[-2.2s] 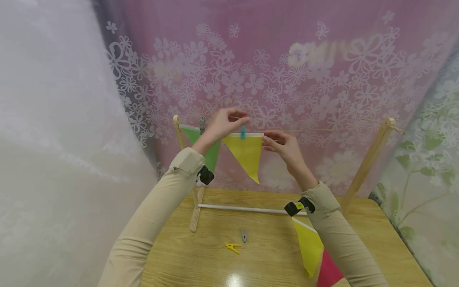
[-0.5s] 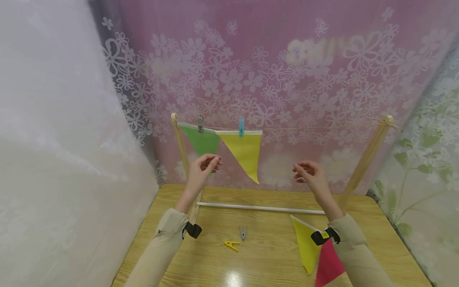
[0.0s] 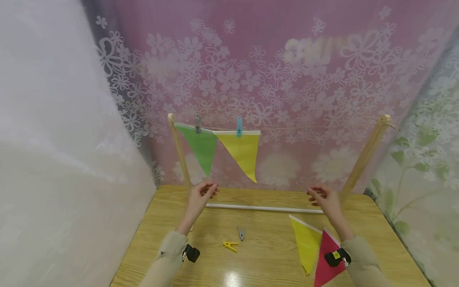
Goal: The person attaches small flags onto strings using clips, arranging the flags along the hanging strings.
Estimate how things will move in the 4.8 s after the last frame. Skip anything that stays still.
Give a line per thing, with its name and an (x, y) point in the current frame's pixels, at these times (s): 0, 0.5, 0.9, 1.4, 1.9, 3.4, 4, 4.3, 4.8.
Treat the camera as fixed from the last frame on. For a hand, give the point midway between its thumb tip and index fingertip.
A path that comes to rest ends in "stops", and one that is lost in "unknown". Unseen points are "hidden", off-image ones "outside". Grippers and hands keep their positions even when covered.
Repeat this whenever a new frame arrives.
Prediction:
yellow triangular flag: (306, 242) (306, 242) (306, 242) (297, 239) (295, 239) (291, 237) (294, 229) (295, 217) (299, 206)
yellow clothespin: (230, 246) (230, 246) (230, 246) (231, 239) (229, 237) (226, 228) (233, 226) (240, 220) (253, 208)
left hand: (222, 185) (233, 215) (241, 237) (240, 243) (239, 241) (235, 227) (240, 216) (246, 209) (259, 196)
right hand: (312, 189) (317, 217) (320, 226) (311, 228) (314, 230) (306, 223) (309, 212) (312, 203) (316, 192)

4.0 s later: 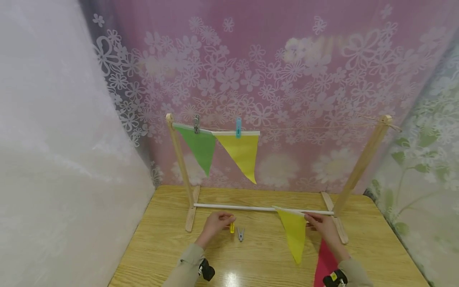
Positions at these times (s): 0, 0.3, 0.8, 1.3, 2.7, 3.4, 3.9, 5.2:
yellow triangular flag: (293, 230) (295, 219) (298, 208) (297, 198) (293, 163) (290, 155) stops
yellow clothespin: (232, 227) (239, 222) (252, 210) (260, 193) (284, 130) (284, 114) (284, 116) (284, 127)
left hand: (239, 217) (245, 210) (258, 197) (268, 184) (292, 122) (293, 105) (292, 107) (292, 118)
right hand: (309, 213) (311, 204) (316, 193) (317, 182) (313, 145) (310, 135) stops

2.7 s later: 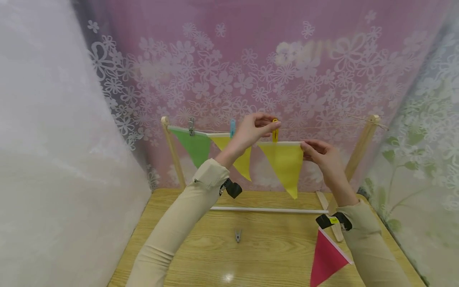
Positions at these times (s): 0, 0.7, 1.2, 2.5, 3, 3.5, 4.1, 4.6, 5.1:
yellow triangular flag: (285, 163) (283, 156) stops
yellow clothespin: (275, 131) (276, 115) (276, 118) (276, 129) stops
left hand: (284, 123) (284, 107) (283, 109) (283, 119) (284, 121) (285, 121) (286, 120) (287, 119) (284, 114)
right hand: (305, 144) (301, 135) stops

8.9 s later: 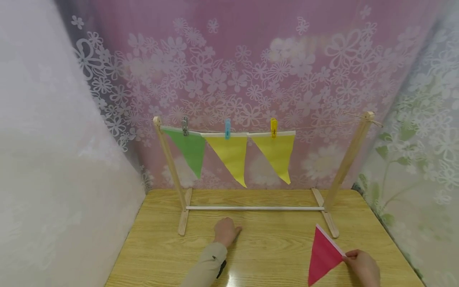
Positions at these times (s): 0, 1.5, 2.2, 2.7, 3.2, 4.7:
pink-red triangular flag: (323, 254) (318, 232) (326, 216) (329, 205) (334, 199) (332, 153)
gray clothespin: hidden (253, 221) (264, 213) (273, 201) (288, 186) (324, 113)
left hand: (242, 231) (258, 214) (268, 202) (277, 190) (291, 174) (328, 103)
right hand: (349, 257) (338, 220) (347, 202) (352, 191) (356, 183) (354, 132)

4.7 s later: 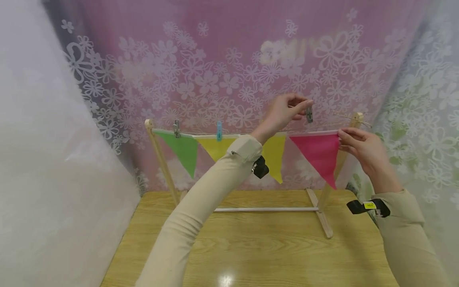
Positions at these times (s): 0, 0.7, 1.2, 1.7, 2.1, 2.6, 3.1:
gray clothespin: (309, 114) (312, 114) (313, 117) (314, 122) (314, 126) stops
left hand: (316, 104) (319, 104) (320, 109) (321, 113) (322, 116) stops

